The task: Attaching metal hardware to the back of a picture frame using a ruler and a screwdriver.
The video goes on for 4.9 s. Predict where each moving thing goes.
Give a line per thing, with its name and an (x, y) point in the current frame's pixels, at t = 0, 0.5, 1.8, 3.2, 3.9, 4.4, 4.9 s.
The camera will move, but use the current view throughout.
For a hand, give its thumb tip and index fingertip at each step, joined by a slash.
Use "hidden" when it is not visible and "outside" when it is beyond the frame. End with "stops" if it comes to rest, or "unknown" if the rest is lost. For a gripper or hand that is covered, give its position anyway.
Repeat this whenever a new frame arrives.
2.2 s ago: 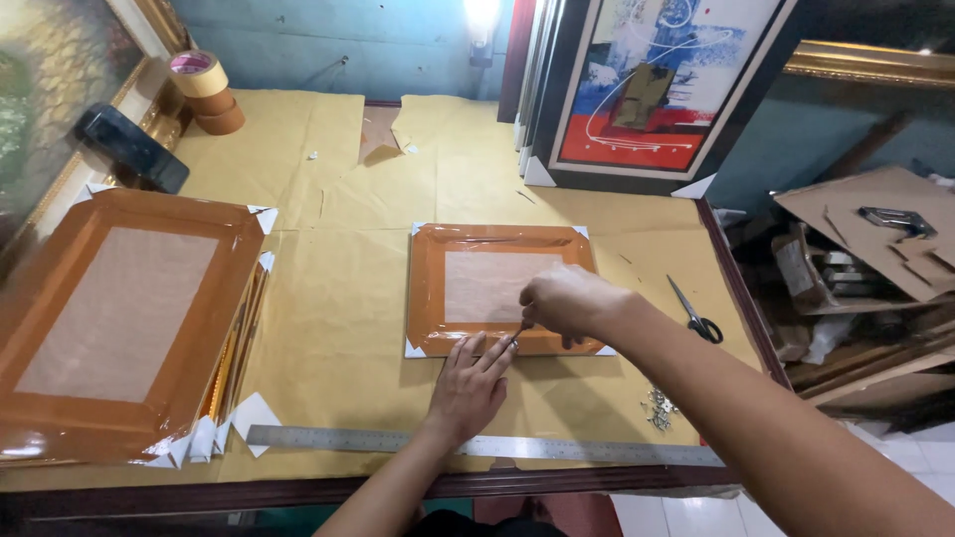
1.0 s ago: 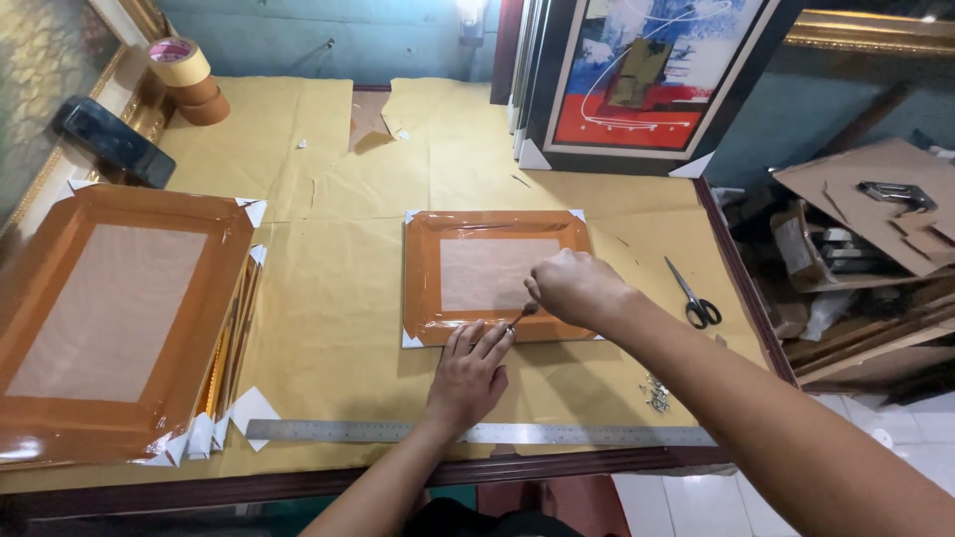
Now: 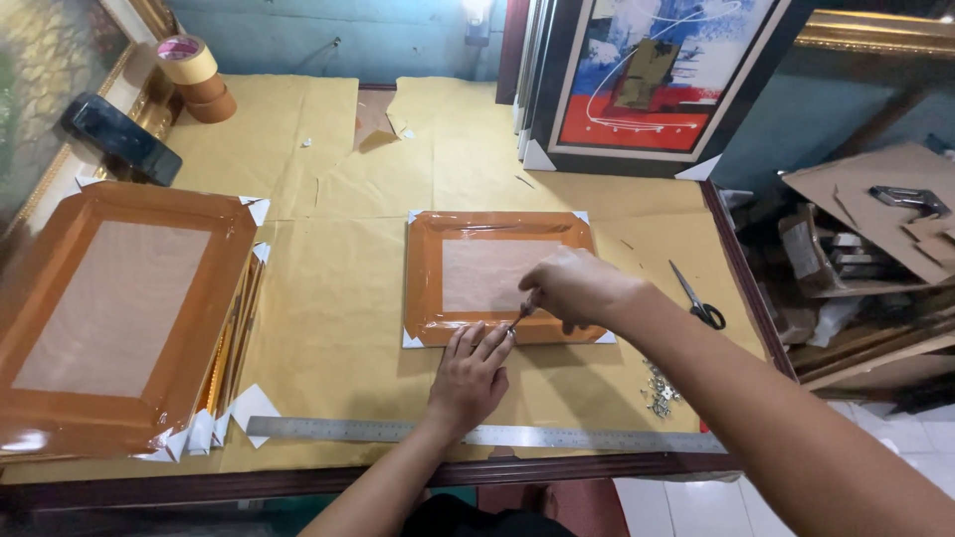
right hand: (539, 299)/(526, 303) (551, 302)/(525, 313) (537, 297)/(543, 310) (528, 305)/(543, 280) (562, 302)/(536, 303) (575, 312)/(540, 288) (555, 307)/(557, 284)

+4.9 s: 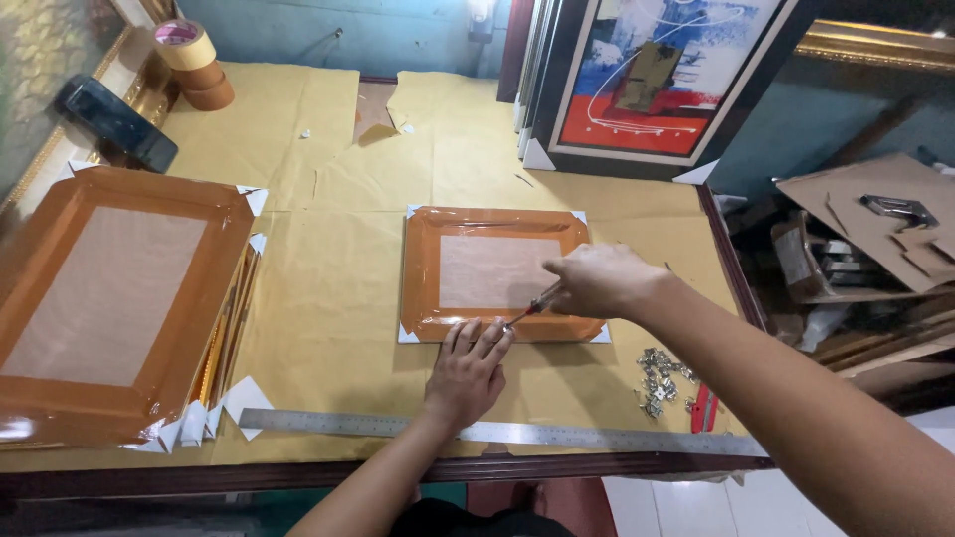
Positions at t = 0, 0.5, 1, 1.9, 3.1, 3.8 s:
right hand: (554, 304)/(555, 281) (517, 310)/(534, 293) (527, 288)/(533, 304) (559, 299)/(518, 287) (543, 299)/(523, 305) (545, 306)/(542, 303)

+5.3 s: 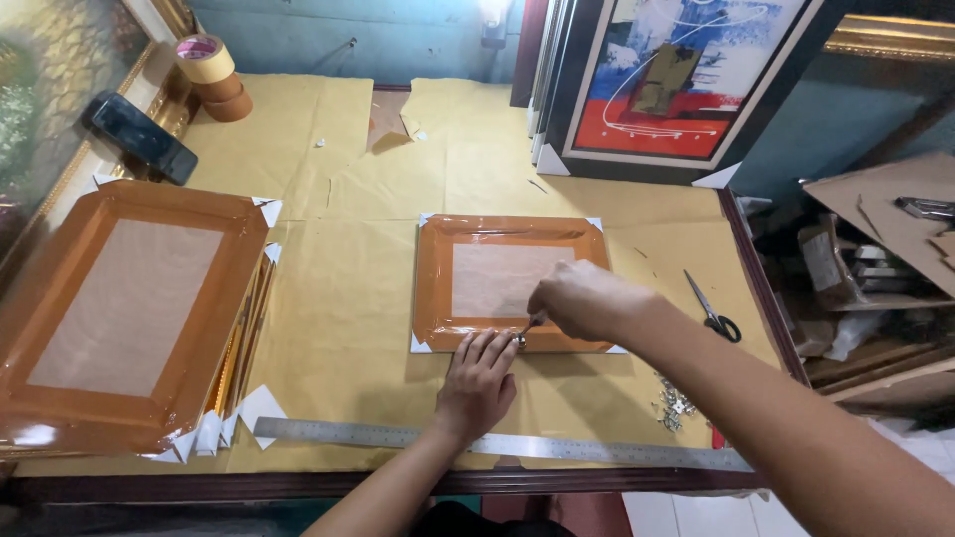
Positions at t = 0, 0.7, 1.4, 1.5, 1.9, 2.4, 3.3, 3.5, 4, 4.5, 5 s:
right hand: (552, 314)/(538, 320) (539, 308)/(554, 329) (549, 298)/(586, 302) (577, 319)/(535, 288) (531, 315)/(555, 301) (542, 297)/(563, 297) (546, 301)/(549, 327) (528, 298)/(547, 315) (540, 317)/(580, 316) (530, 306)/(544, 325) (538, 312)/(552, 319)

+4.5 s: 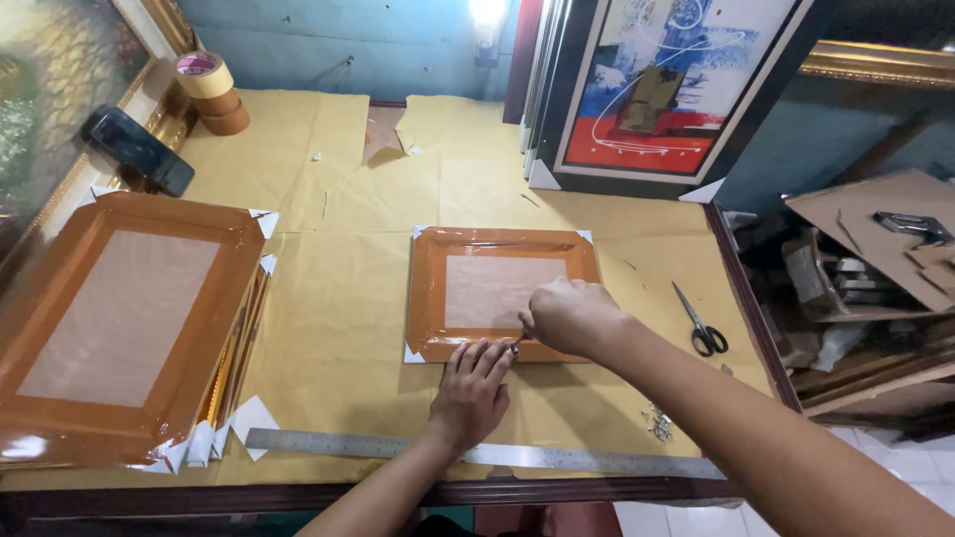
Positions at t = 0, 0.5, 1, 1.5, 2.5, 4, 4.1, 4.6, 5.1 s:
left hand: (501, 384)/(512, 353) (515, 400)/(516, 365) stops
right hand: (521, 317)/(535, 336) (528, 323)/(542, 330) (560, 330)/(557, 321) (535, 317)/(546, 330) (537, 306)/(539, 304) (544, 334)/(533, 345) (530, 325)/(544, 341) (540, 331)/(534, 342) (545, 337)/(527, 346)

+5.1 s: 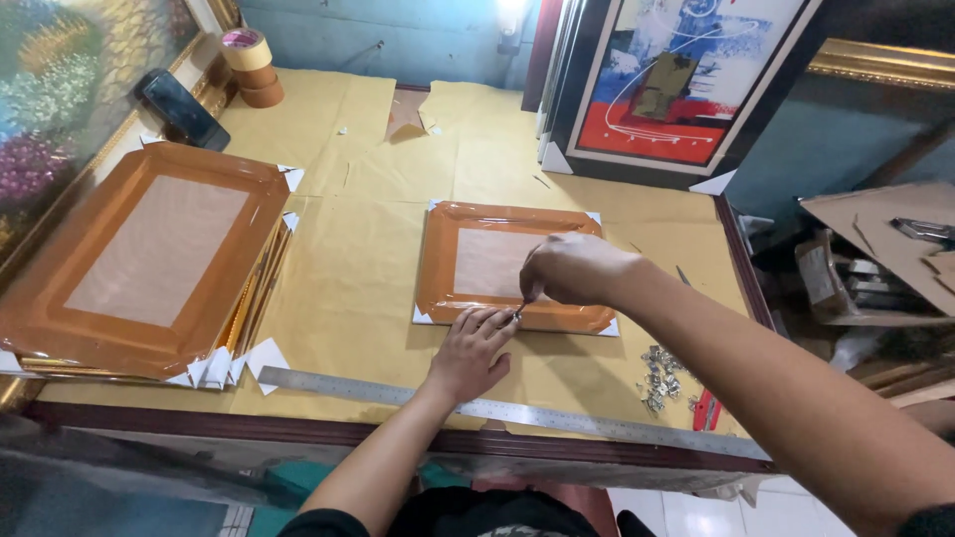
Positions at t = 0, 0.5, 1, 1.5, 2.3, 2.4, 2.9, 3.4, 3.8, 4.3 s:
right hand: (543, 288)/(526, 297) (525, 282)/(555, 278) (536, 279)/(545, 283) (530, 272)/(542, 294) (523, 271)/(555, 271) (572, 263)/(527, 262) (532, 266)/(545, 263) (534, 272)/(545, 286) (550, 270)/(532, 284) (563, 261)/(525, 270)

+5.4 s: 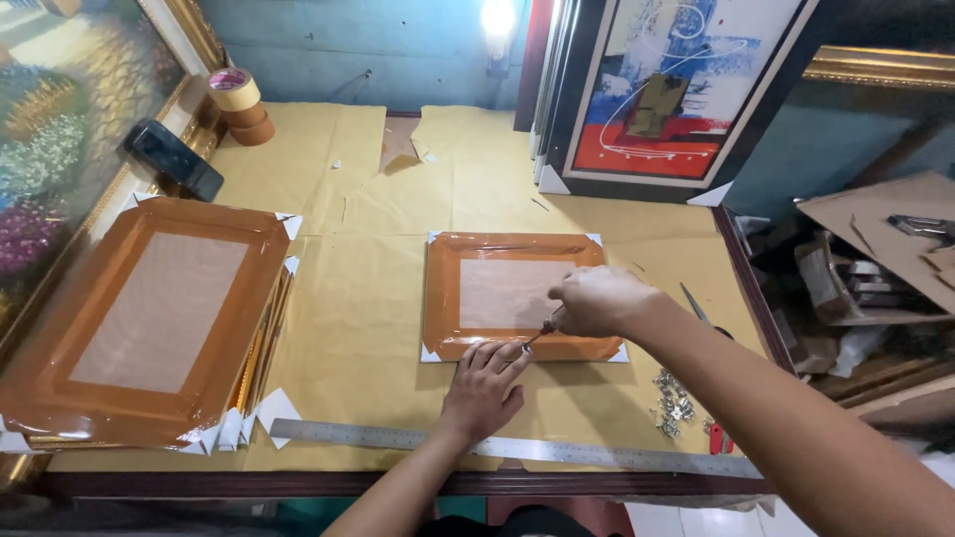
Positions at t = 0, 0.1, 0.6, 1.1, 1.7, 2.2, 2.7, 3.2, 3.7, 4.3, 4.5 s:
right hand: (557, 318)/(554, 306) (572, 320)/(547, 318) (554, 321)/(557, 307) (538, 320)/(569, 304) (552, 319)/(561, 301) (540, 307)/(572, 302) (527, 301)/(561, 304) (547, 316)/(568, 334) (552, 308)/(565, 328) (562, 305)/(565, 304) (574, 313)/(539, 306)

